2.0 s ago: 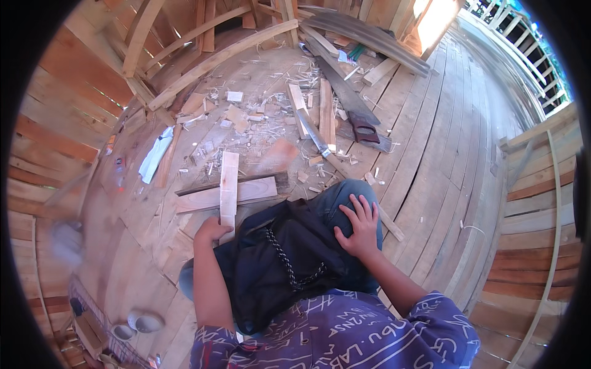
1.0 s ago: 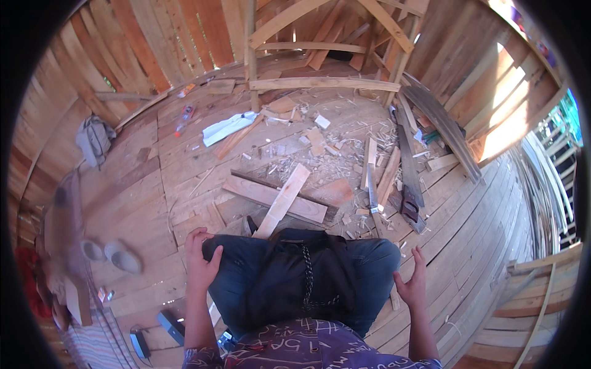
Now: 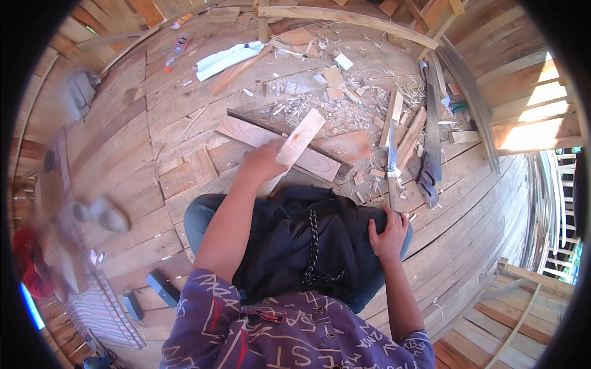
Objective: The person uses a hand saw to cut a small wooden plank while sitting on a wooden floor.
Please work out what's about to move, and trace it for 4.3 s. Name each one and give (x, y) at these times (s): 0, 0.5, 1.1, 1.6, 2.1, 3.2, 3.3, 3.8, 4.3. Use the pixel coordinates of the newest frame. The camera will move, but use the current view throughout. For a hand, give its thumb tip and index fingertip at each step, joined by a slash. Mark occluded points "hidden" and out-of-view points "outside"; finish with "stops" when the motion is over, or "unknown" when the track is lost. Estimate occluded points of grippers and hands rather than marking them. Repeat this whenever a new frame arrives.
long pale notched wooden plank: (291, 150) (300, 155) (322, 121) (295, 162) (289, 157) (111, 92) (111, 99) (162, 124) (183, 104)
left hand: (285, 168)/(276, 144) (287, 167)/(282, 157) (299, 150)/(297, 141) (198, 279)/(189, 259) (214, 273)/(204, 264) unknown
right hand: (373, 221)/(385, 206) (379, 218)/(387, 208) (386, 211)/(394, 201) (384, 212)/(389, 201) (380, 215)/(388, 202) (371, 217)/(383, 204) (372, 217)/(383, 204) (355, 190)/(358, 169) (352, 124)/(343, 125)

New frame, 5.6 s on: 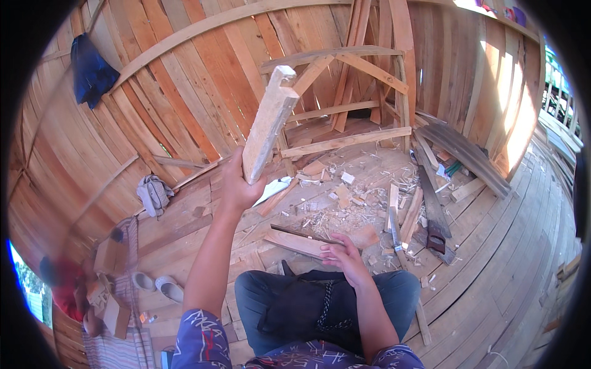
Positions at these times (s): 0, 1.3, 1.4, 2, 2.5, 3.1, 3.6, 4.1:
long pale notched wooden plank: (265, 129) (325, 211) (325, 213) (329, 249) (331, 250) (341, 253) stops
machete with long wooden handle: (398, 247) (398, 247) (398, 247) (398, 247) (409, 248) (372, 226) (362, 222) (349, 223)
left hand: (259, 172)/(255, 152) (329, 226)/(310, 218) (328, 228)/(310, 220) (330, 257)/(314, 243) (332, 249)/(319, 236) (334, 246)/(321, 237) (334, 246)/(321, 233) (332, 247)/(320, 239)
right hand: (333, 246)/(331, 235) (399, 271)/(400, 262) (406, 271)/(407, 262) (419, 295)/(422, 290) (424, 294)/(426, 291) (412, 264)/(414, 265) (406, 256)/(410, 259) (395, 256)/(398, 254)

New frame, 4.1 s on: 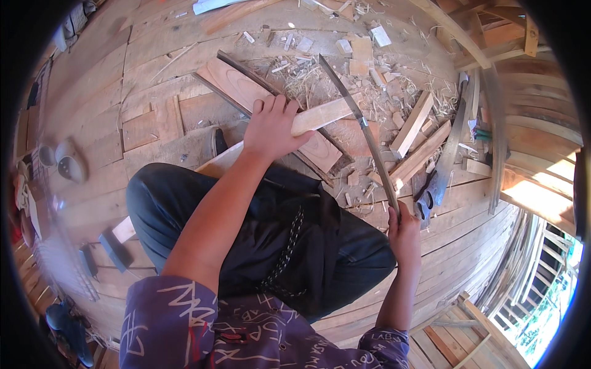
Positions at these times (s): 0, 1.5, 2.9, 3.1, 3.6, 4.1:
machete with long wooden handle: (363, 122) (396, 162) (351, 130) (387, 117) (409, 186) (393, 141)
right hand: (391, 208)/(393, 205) (390, 232)/(394, 232) (387, 205)/(393, 204) (397, 196)/(401, 196) (380, 234)/(388, 231) (398, 217)/(410, 211)

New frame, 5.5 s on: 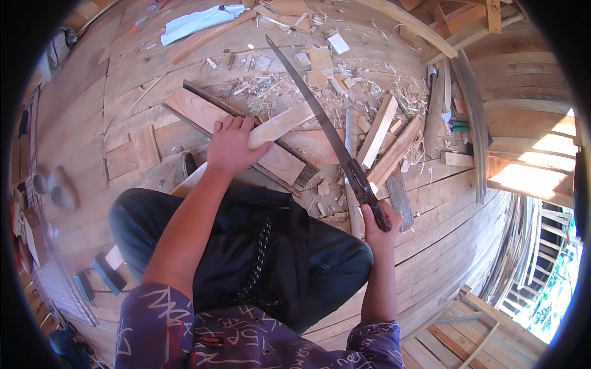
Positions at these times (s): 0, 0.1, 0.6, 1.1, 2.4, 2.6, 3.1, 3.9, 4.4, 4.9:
hand saw with dark handle: (328, 129) (319, 126) (327, 137) (332, 150) (346, 165) (339, 158) (347, 164) (339, 150) (361, 166) (345, 141)
right hand: (362, 204)/(370, 218) (354, 199)/(365, 213) (366, 215)/(374, 228) (374, 233)/(383, 246) (384, 246)/(389, 257) (374, 232)/(381, 243) (387, 243)/(392, 250) (372, 216)/(377, 221) (419, 252)/(419, 263) (388, 206)/(391, 217)

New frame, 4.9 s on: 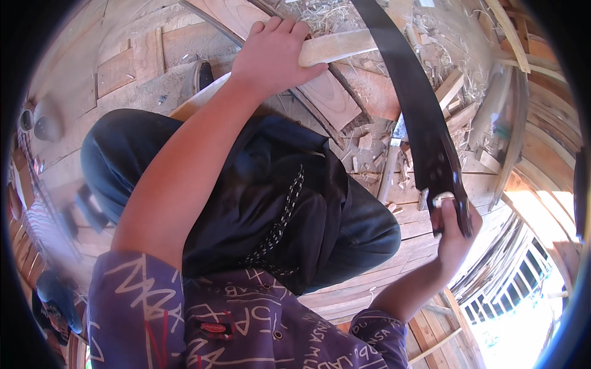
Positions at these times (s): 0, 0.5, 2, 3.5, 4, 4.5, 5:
hand saw with dark handle: (417, 101) (430, 127) (428, 127) (427, 124) (434, 144) (443, 154) (431, 114)
right hand: (446, 198)/(442, 209) (461, 243)/(454, 250) (454, 226)/(451, 237) (459, 211)/(453, 221) (459, 250)/(454, 260) (473, 286)/(459, 290) (474, 209)/(466, 220)

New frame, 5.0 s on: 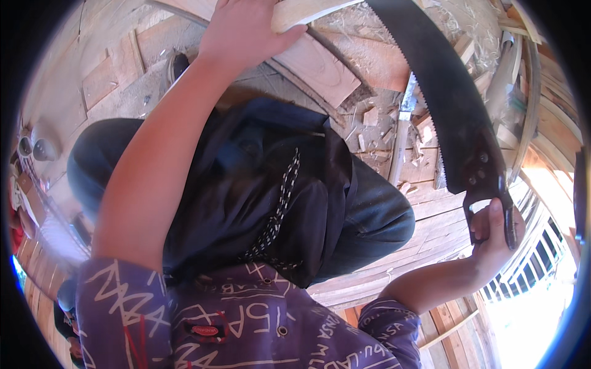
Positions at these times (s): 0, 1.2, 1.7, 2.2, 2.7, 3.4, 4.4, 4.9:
long pale notched wooden plank: (297, 11) (304, 18) (303, 17) (306, 20) (305, 18) (307, 21) (304, 18) (303, 17)
hand saw with dark handle: (443, 83) (454, 133) (434, 81) (447, 109) (457, 124) (443, 91) (459, 127) (432, 68)
right hand: (497, 197)/(488, 208) (481, 276)/(473, 276) (467, 185)/(471, 201) (478, 218)/(473, 229) (488, 268)/(479, 270) (485, 217)/(480, 226) (484, 270)/(483, 263) (467, 158)/(476, 183)

